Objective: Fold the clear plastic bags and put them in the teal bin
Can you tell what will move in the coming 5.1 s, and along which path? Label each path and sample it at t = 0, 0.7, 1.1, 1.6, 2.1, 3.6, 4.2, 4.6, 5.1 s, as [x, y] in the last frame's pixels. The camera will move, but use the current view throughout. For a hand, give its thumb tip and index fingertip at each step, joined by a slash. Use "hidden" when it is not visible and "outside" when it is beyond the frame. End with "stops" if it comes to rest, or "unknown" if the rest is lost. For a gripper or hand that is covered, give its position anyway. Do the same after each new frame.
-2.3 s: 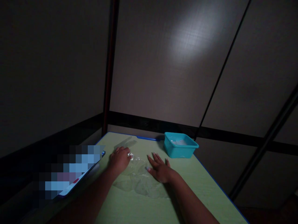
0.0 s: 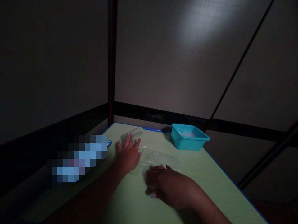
clear plastic bag: [156, 165] [158, 162] [159, 156] [157, 158] stops

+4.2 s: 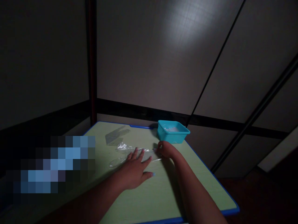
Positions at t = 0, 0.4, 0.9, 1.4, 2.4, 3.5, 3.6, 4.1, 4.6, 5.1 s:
left hand: [153, 175]/[152, 157] [153, 174]/[152, 157] [152, 173]/[153, 158] [141, 161]/[144, 152] [137, 159]/[142, 151] [139, 169]/[137, 161] [137, 164]/[137, 162] [134, 161]/[135, 157] [133, 158]/[133, 156] [124, 159]/[126, 159]
right hand: [157, 150]/[158, 151] [162, 145]/[163, 145] [151, 150]/[151, 140] [145, 150]/[145, 140] [150, 153]/[151, 143] [157, 154]/[155, 145] [157, 153]/[156, 144] [149, 159]/[152, 144] stops

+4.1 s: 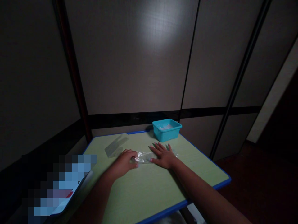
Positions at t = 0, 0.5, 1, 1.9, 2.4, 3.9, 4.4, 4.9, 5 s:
left hand: [138, 165]/[138, 161] [136, 162]/[135, 160] [128, 166]/[130, 165] [140, 162]/[134, 164] [141, 152]/[138, 149] [157, 166]/[157, 156] [149, 158]/[148, 148] [148, 155]/[147, 145] [155, 167]/[154, 154]

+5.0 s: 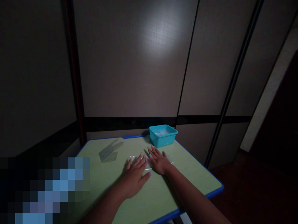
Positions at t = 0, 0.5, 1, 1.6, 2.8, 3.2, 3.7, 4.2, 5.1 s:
left hand: [149, 173]/[149, 160] [151, 181]/[150, 166] [140, 162]/[139, 159] [133, 166]/[130, 164] [130, 160]/[131, 162] [130, 159]/[131, 161] [131, 158]/[130, 161] [141, 160]/[144, 153] [149, 176]/[149, 162]

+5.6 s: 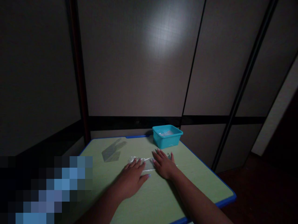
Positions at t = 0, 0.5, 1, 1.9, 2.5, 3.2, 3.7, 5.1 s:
left hand: [149, 176]/[147, 163] [146, 175]/[145, 162] [142, 167]/[142, 156] [151, 188]/[154, 167] [150, 186]/[153, 170] [133, 161]/[132, 157] [132, 164]/[131, 162] [149, 179]/[151, 169]
right hand: [155, 159]/[153, 152] [154, 160]/[154, 151] [157, 157]/[157, 148] [154, 162]/[152, 152] [157, 160]/[156, 151] [167, 157]/[170, 154] [164, 157]/[168, 156] [166, 154]/[167, 157]

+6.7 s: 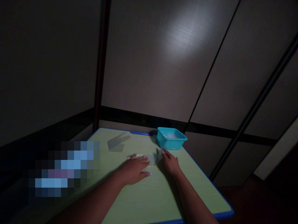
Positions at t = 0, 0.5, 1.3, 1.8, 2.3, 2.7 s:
right hand: [162, 152]/[161, 152] [158, 157]/[161, 147] [158, 156]/[160, 146] [162, 152]/[158, 145] [160, 152]/[156, 143] [150, 163]/[146, 149]

